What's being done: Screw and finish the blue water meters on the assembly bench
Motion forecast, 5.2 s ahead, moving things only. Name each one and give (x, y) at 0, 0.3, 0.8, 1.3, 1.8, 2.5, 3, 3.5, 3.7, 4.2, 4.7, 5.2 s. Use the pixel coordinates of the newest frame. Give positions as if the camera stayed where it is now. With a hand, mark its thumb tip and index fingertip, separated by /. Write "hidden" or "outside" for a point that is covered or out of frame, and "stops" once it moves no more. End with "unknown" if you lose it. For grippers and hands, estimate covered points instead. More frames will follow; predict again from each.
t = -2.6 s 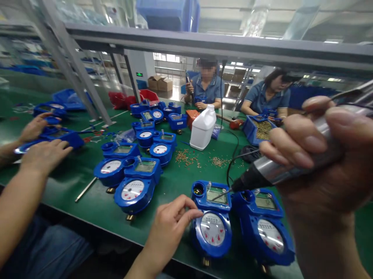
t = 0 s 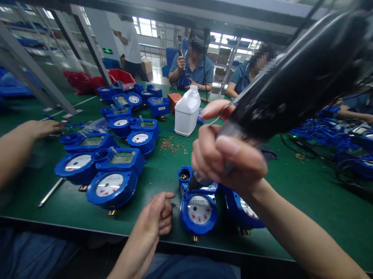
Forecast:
black and silver electric screwdriver: (248, 120) hidden hidden hidden (331, 137) hidden hidden (261, 168) (273, 164) hidden hidden hidden
blue water meter: (198, 203) (198, 203) (198, 203) (198, 203) (198, 203) (204, 196) (205, 196) (201, 198) (201, 199) (203, 193) stops
handful of small brass screws: hidden (177, 217) hidden hidden hidden hidden hidden hidden hidden (198, 224) hidden hidden
left hand: (169, 193)/(177, 196) (169, 192)/(188, 195) (183, 201)/(187, 214) (194, 214)/(191, 223) (185, 202)/(180, 189) (189, 202)/(184, 210) (191, 203)/(185, 212) (187, 199)/(183, 211) (186, 199)/(182, 208) (193, 191)/(211, 200) (213, 204)/(213, 217) (212, 197)/(216, 207)

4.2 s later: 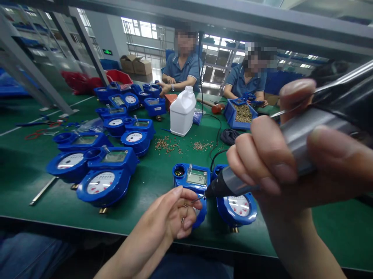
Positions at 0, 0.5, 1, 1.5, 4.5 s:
left hand: (180, 188)/(198, 197) (199, 202)/(199, 214) (199, 194)/(203, 204) (198, 187)/(196, 198) unknown

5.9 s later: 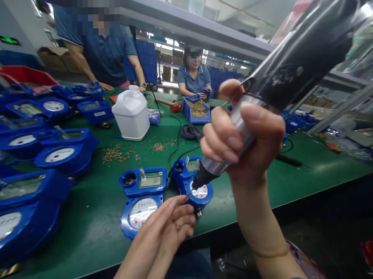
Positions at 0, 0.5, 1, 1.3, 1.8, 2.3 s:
black and silver electric screwdriver: (256, 105) (260, 130) (277, 126) (281, 127) (285, 93) (260, 125)
blue water meter: (194, 182) (194, 182) (194, 182) (194, 182) (201, 174) (195, 178)
left hand: (178, 199)/(187, 197) (181, 189)/(193, 188) (191, 199)/(199, 204) (193, 197)/(198, 207) (210, 202)/(215, 185) (200, 205)/(202, 194)
right hand: (235, 109)/(228, 92) (241, 132)/(235, 120) (272, 125)/(262, 113) (268, 125)/(270, 115) (268, 92)/(265, 82) (242, 122)/(242, 114)

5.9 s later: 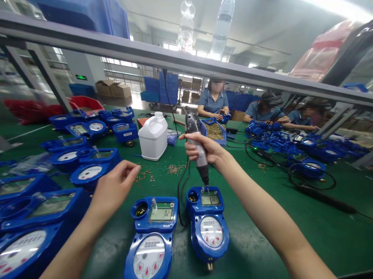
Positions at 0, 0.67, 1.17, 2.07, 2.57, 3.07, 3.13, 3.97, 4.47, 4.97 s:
black and silver electric screwdriver: (198, 147) (201, 170) (206, 176) stops
blue water meter: (152, 239) (152, 239) (152, 239) hidden hidden (148, 243) (148, 245) (149, 253) (145, 255) (144, 253)
blue water meter: (209, 222) (209, 222) (209, 222) (219, 230) (224, 242) (233, 240) (234, 241) (242, 243) (241, 240) (237, 235)
left hand: (142, 172)/(139, 174) (154, 169)/(155, 170) (168, 269)/(149, 238) unknown
right hand: (188, 136)/(182, 138) (194, 170)/(194, 168) (235, 205)/(238, 193) (244, 227)/(221, 221) (251, 232)/(212, 224) (238, 251)/(212, 230) (236, 252)/(213, 230) (243, 246)/(223, 232) (257, 238)/(228, 228) (256, 243)/(252, 231)

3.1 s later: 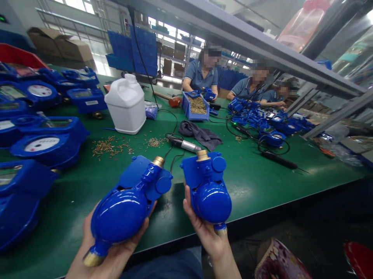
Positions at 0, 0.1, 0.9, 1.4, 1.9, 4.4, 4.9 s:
blue water meter: (129, 204) (130, 205) (129, 208) (125, 210) (125, 210) hidden (146, 197)
blue water meter: (208, 191) (209, 191) (215, 194) (215, 192) (212, 189) (208, 182) (191, 179)
left hand: (111, 199)/(129, 194) (111, 201)/(130, 196) (101, 213)/(127, 201) (94, 215)/(129, 202) (104, 210)/(129, 191) unknown
right hand: (211, 196)/(191, 186) (210, 197)/(192, 186) (216, 195)/(201, 188) (227, 188)/(205, 185) (226, 190)/(224, 185) (223, 187)/(221, 181) (183, 192)/(190, 184)

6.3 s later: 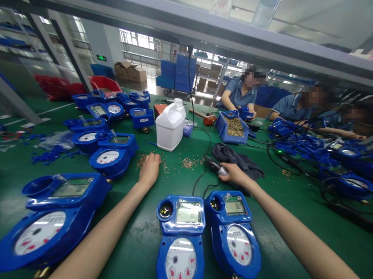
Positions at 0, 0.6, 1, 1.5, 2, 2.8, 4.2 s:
black and silver electric screwdriver: (223, 171) (258, 123) hidden hidden hidden (74, 139) (114, 156)
left hand: (164, 161)/(162, 158) (155, 154)/(157, 155) (152, 175)/(154, 174) (143, 183)/(141, 191) (149, 192)/(148, 189) (136, 190)/(148, 189) (171, 255)/(167, 235)
right hand: (219, 170)/(219, 167) (256, 100)/(257, 108) (183, 88)/(197, 86) (117, 121)/(136, 105) (101, 133)/(140, 111) (100, 136)/(131, 119) (123, 162)/(135, 148)

